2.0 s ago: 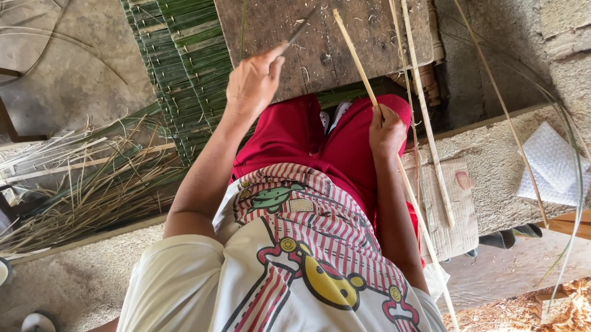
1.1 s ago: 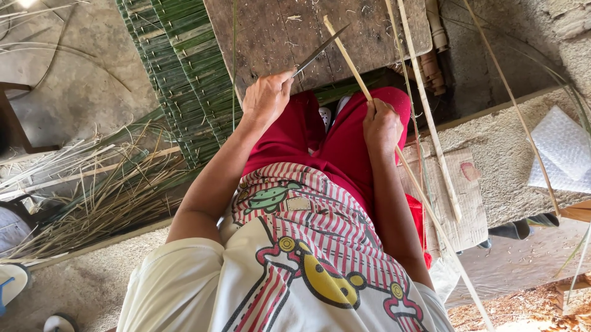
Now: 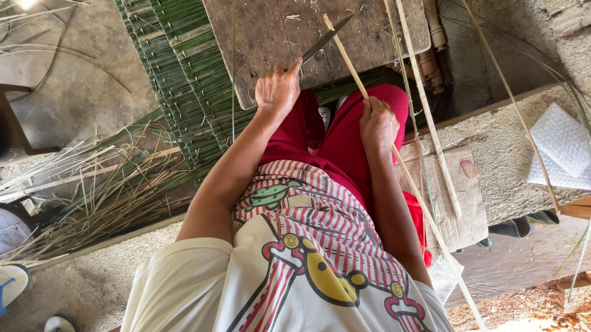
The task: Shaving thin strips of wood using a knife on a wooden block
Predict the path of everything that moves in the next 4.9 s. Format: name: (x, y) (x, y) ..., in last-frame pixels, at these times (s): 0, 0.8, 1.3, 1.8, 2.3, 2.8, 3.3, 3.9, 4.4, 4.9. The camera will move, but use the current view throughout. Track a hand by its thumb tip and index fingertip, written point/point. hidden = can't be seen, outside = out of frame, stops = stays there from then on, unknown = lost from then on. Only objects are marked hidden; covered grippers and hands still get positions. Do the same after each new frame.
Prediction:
long dark-bladed knife: (312, 51) (310, 53) (309, 44) (308, 47) (307, 49) (306, 48) (307, 48) (302, 49) (311, 67) (306, 67)
left hand: (293, 70)/(298, 56) (288, 76)/(295, 63) (291, 63)/(297, 49) (292, 66)/(297, 57) (285, 71)/(293, 54) (286, 71)/(292, 59) (288, 70)/(294, 54) (293, 62)/(297, 55) (288, 92)/(294, 78) (288, 87)/(293, 78)

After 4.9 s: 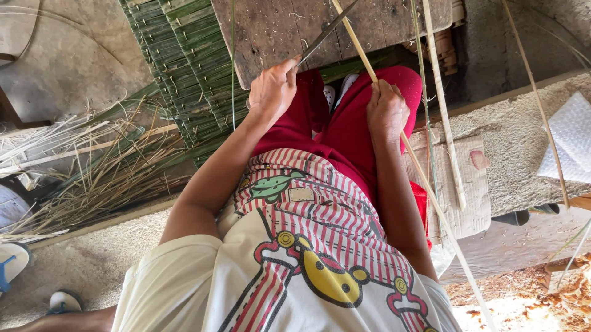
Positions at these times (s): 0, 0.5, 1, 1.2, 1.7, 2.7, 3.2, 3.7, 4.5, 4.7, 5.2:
long dark-bladed knife: (311, 49) (318, 37) (312, 34) (317, 34) (315, 30) (314, 37) (320, 21) (316, 29) (311, 26) (310, 26) (309, 20)
left hand: (291, 70)/(297, 61) (297, 55)/(307, 40) (301, 51)/(307, 45) (298, 53)/(303, 44) (290, 50)/(301, 35) (294, 59)/(301, 43) (304, 35)/(310, 21) (292, 53)/(301, 35) (299, 39)/(304, 31) (289, 48)/(298, 31) (297, 35)/(301, 27)

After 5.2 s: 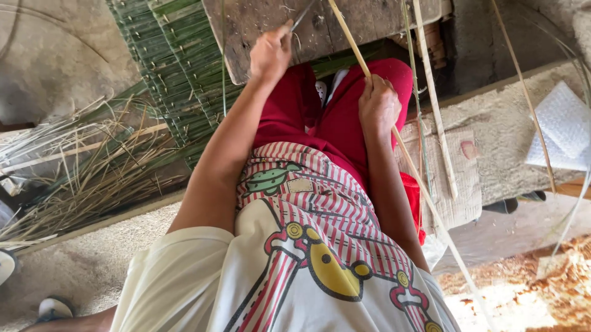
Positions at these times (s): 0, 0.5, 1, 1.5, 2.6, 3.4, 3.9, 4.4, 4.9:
long dark-bladed knife: (299, 18) (296, 28) (300, 19) (295, 27) (312, 48) (318, 33) (318, 27) (309, 36) (294, 20)
left hand: (287, 33)/(292, 25) (276, 50)/(283, 34) (285, 36)/(289, 22) (276, 48)/(283, 35) (288, 71)/(295, 57) (298, 50)/(306, 35) (298, 41)/(304, 29) (286, 57)/(295, 41) (281, 29)/(287, 18)

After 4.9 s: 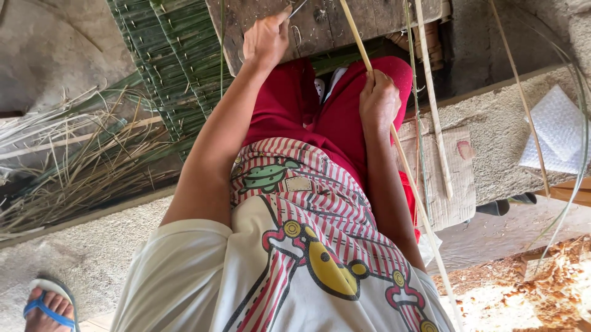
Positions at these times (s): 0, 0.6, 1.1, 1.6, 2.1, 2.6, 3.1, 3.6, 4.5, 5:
long dark-bladed knife: (296, 9) (306, 20) (303, 11) (287, 13) (312, 37) (317, 33) (321, 30) (323, 32) (320, 24) (317, 34)
left hand: (282, 18)/(288, 7) (284, 39)/(293, 21) (283, 24)/(288, 13) (273, 26)/(279, 15) (286, 59)/(295, 44) (292, 52)/(301, 38) (299, 49)/(308, 32) (298, 52)/(306, 39) (297, 42)/(306, 28) (295, 51)/(304, 35)

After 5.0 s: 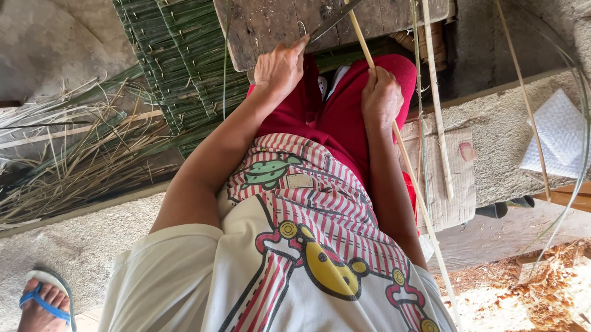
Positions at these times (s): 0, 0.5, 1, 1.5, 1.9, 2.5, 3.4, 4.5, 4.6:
long dark-bladed knife: (320, 30) (323, 9) (315, 28) (288, 12) (287, 34) (284, 17) (320, 35) (383, 15) (382, 5)
long thin pale wood strip: (398, 136) (399, 136) (399, 135) (399, 136) (396, 138) (398, 139) (399, 138) (386, 84) (392, 98)
left hand: (298, 47)/(307, 32) (300, 32)/(311, 14) (291, 46)/(301, 28) (277, 27)/(281, 18) (275, 50)/(280, 43) (276, 26)/(279, 16) (315, 58)/(306, 44) (383, 58)/(376, 58) (389, 49)/(382, 49)
right hand: (374, 70)/(373, 77) (373, 70)/(372, 79) (372, 69)/(372, 79) (376, 71)/(376, 74) (379, 70)/(379, 71) (376, 71)/(378, 72) (378, 72)/(377, 73) (389, 83)/(391, 76) (405, 90)/(401, 88)

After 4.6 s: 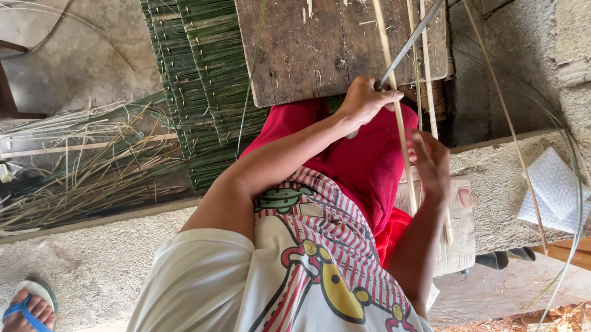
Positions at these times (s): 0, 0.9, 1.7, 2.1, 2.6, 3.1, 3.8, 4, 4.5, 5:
long dark-bladed knife: (398, 60) (334, 74) (332, 72) (331, 75) (331, 72) (331, 71) (323, 65) (317, 59) (313, 57) (316, 53)
long thin pale wood strip: (403, 138) (388, 156) (387, 163) (389, 165) (394, 164) (393, 163) (398, 175) stops
left hand: (402, 96)/(395, 96) (328, 82)/(330, 97) (313, 94)/(318, 84) (311, 95)/(317, 87) (310, 93)/(316, 86) (309, 92)/(316, 85) (303, 83)/(308, 74) (300, 77)/(302, 68) (297, 70)/(299, 64) (296, 68)/(300, 62)
right hand: (414, 133)/(410, 130) (380, 130)/(375, 133) (375, 126)/(376, 123) (376, 126)/(376, 122) (378, 127)/(379, 115) (375, 125)/(376, 115) (376, 119)/(376, 107) stops

